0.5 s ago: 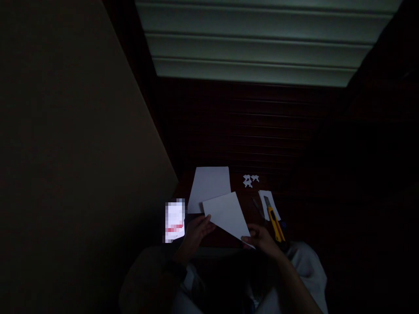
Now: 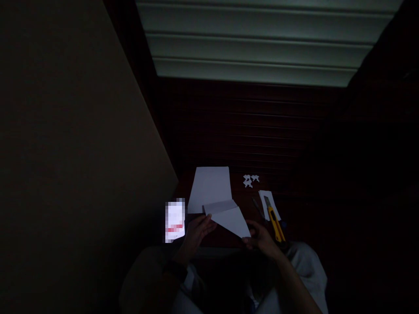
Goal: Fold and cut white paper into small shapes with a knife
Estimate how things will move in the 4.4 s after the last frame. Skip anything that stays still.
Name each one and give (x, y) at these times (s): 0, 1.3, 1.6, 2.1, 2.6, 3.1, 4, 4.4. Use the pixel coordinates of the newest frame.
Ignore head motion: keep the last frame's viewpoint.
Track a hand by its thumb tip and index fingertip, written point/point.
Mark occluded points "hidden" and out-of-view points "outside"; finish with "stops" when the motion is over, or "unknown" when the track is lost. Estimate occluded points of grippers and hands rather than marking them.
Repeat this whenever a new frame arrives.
left hand: (210, 217)/(213, 217) (211, 218)/(212, 220) (211, 218)/(213, 219) (211, 218)/(215, 220) (232, 223)/(237, 235) (237, 229)/(237, 240) (231, 227)/(233, 236) (233, 227)/(234, 237)
right hand: (245, 239)/(245, 223) (245, 240)/(246, 217) (245, 241)/(241, 231) (244, 240)/(242, 238) (245, 239)/(244, 232) (243, 242)/(246, 234) (252, 242)/(253, 238) (249, 236)/(242, 244)

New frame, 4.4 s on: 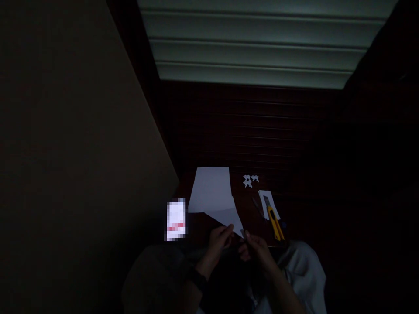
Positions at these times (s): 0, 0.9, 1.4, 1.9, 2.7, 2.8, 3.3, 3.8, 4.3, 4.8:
folded white paper sheet: (226, 215) (229, 234) (232, 237) (235, 241) (236, 239) (236, 236) (232, 227) (234, 233) (237, 229) (235, 226)
left hand: (233, 226)/(234, 236) (229, 235)/(232, 229) (213, 226)/(218, 226) (216, 227)/(220, 228) (216, 223)/(221, 227) (221, 229)/(226, 232) (227, 235)/(230, 235) (228, 238)/(229, 236) (232, 250)/(226, 234) (227, 245)/(223, 232)

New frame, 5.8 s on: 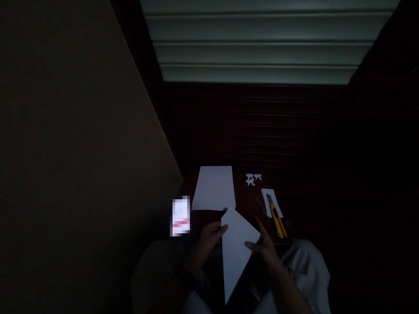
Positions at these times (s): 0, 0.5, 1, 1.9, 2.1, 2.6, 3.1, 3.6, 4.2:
folded white paper sheet: (236, 244) (240, 242) (239, 229) (242, 233) (242, 232) (243, 234) (242, 232) stops
left hand: (227, 226)/(228, 228) (223, 229)/(224, 232) (221, 219)/(220, 223) (224, 224)/(227, 225) stops
right hand: (250, 241)/(258, 218) (249, 241)/(246, 236) (248, 223)/(246, 222) (248, 226)/(244, 224) (248, 225)/(244, 222) (250, 226)/(246, 224) (250, 223)/(247, 224) (250, 225)/(247, 225) (250, 227)/(246, 224)

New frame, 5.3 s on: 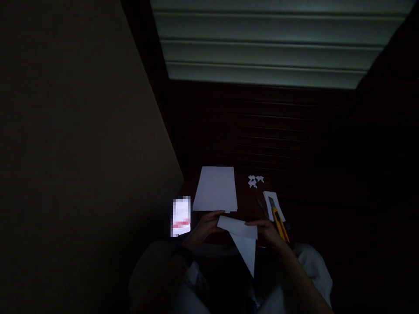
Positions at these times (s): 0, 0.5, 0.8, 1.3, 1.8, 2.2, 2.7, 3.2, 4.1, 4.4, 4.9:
folded white paper sheet: (242, 237) (231, 230) (239, 231) (238, 233) (238, 235) (235, 245) (241, 226) (239, 222) (236, 254) (241, 256) (242, 248)
left hand: (222, 219)/(225, 214) (231, 218)/(231, 216) (236, 228)/(240, 228) (236, 229)/(240, 228) (238, 230)/(235, 237) (239, 230)/(239, 230) (228, 232)/(229, 231) (220, 231)/(221, 227) (222, 229)/(223, 229) (218, 219)/(222, 221) (227, 233)/(228, 235)
right hand: (252, 228)/(248, 224) (247, 244)/(242, 233) (253, 238)/(250, 218) (247, 228)/(243, 226) (247, 224)/(245, 226) (246, 213)/(246, 221) (253, 214)/(248, 217) (251, 230)/(254, 221) (231, 236)/(230, 233) (234, 228)/(236, 234) (245, 220)/(249, 228)

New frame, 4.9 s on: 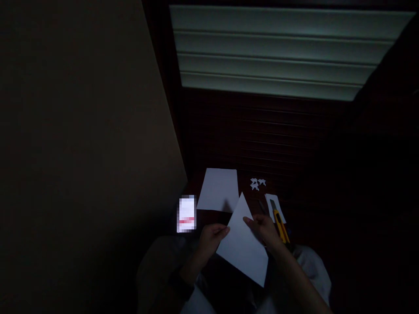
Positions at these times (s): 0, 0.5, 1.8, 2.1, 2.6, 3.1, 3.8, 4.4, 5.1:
left hand: (230, 228)/(231, 231) (229, 226)/(229, 219) (231, 226)/(231, 219) (231, 226)/(230, 219) (230, 227)/(231, 220) (231, 227)/(232, 221) (230, 226)/(232, 220) (231, 227)/(232, 221) (234, 231)/(235, 224)
right hand: (247, 217)/(252, 225) (246, 225)/(245, 229) (244, 230)/(240, 232) (244, 230)/(241, 233) (244, 232)/(240, 233) (244, 231)/(241, 233) (243, 230)/(240, 232) (244, 231)/(240, 231) (245, 226)/(243, 225)

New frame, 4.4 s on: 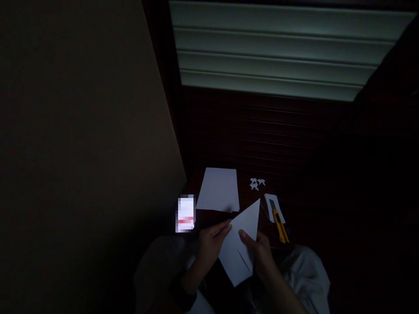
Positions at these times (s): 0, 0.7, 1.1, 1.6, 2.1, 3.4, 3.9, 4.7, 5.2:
folded white paper sheet: (239, 244) (240, 246) (238, 248) (236, 257) (236, 256) (236, 253) (238, 258) (240, 259) (241, 261)
left hand: (230, 227)/(231, 221) (233, 231)/(235, 225) (229, 233)/(231, 227) (225, 237)/(226, 231) (225, 237)/(226, 231) (225, 234)/(225, 227) (226, 238)/(227, 231) (226, 242)/(226, 235) (228, 242)/(228, 234)
right hand: (244, 232)/(239, 231) (244, 227)/(242, 225) (249, 221)/(247, 223) (250, 214)/(249, 217) (248, 219)/(247, 225) (244, 225)/(241, 226) (246, 221)/(245, 227) (245, 222)/(246, 233) (246, 223)/(248, 234)

